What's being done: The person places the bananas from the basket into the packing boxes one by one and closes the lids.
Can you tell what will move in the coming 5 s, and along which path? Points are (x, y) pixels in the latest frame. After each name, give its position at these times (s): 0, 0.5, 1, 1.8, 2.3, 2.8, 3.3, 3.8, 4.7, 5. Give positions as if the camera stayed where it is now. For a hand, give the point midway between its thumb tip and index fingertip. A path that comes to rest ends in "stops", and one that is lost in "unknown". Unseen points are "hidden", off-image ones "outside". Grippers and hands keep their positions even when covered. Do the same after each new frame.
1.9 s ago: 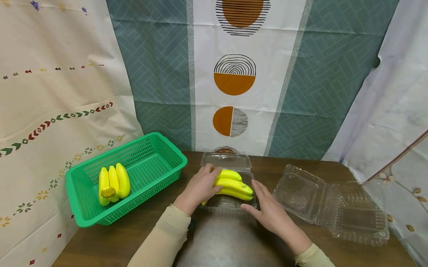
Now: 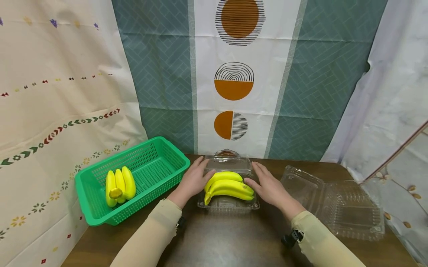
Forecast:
left hand: (209, 166) (210, 165) (209, 164) (208, 165) (208, 166) (209, 165) (210, 164) (210, 162) (210, 157) (210, 155)

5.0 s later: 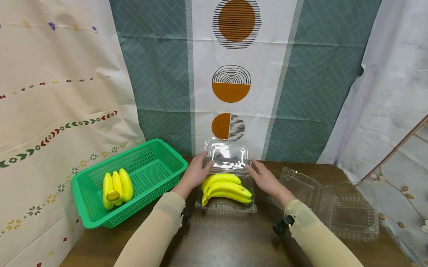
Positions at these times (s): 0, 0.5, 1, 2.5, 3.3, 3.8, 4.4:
left hand: (208, 156) (207, 153) (207, 150) (202, 150) (203, 158) (202, 162) (202, 168)
right hand: (248, 162) (249, 160) (250, 157) (253, 160) (255, 164) (257, 166) (256, 169)

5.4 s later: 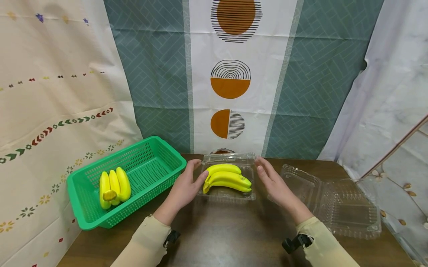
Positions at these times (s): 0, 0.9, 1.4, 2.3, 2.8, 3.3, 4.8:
left hand: (202, 167) (203, 171) (204, 174) (206, 178) (205, 180) (202, 179) (200, 189)
right hand: (256, 163) (255, 171) (253, 174) (253, 177) (252, 180) (251, 181) (253, 189)

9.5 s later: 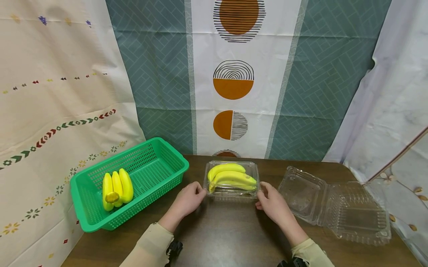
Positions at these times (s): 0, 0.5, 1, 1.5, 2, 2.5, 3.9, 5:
yellow banana bunch: (231, 177) (231, 177) (231, 177) (231, 177) (231, 177) (230, 177) (229, 175) (220, 168)
clear plastic clamshell box: (231, 180) (231, 180) (231, 180) (231, 180) (231, 180) (231, 180) (231, 179) (222, 172)
left hand: (201, 193) (202, 187) (205, 182) (208, 182) (211, 185) (218, 190) (220, 194) (211, 186)
right hand: (257, 188) (258, 185) (257, 182) (252, 184) (248, 188) (246, 191) (243, 195) (233, 187)

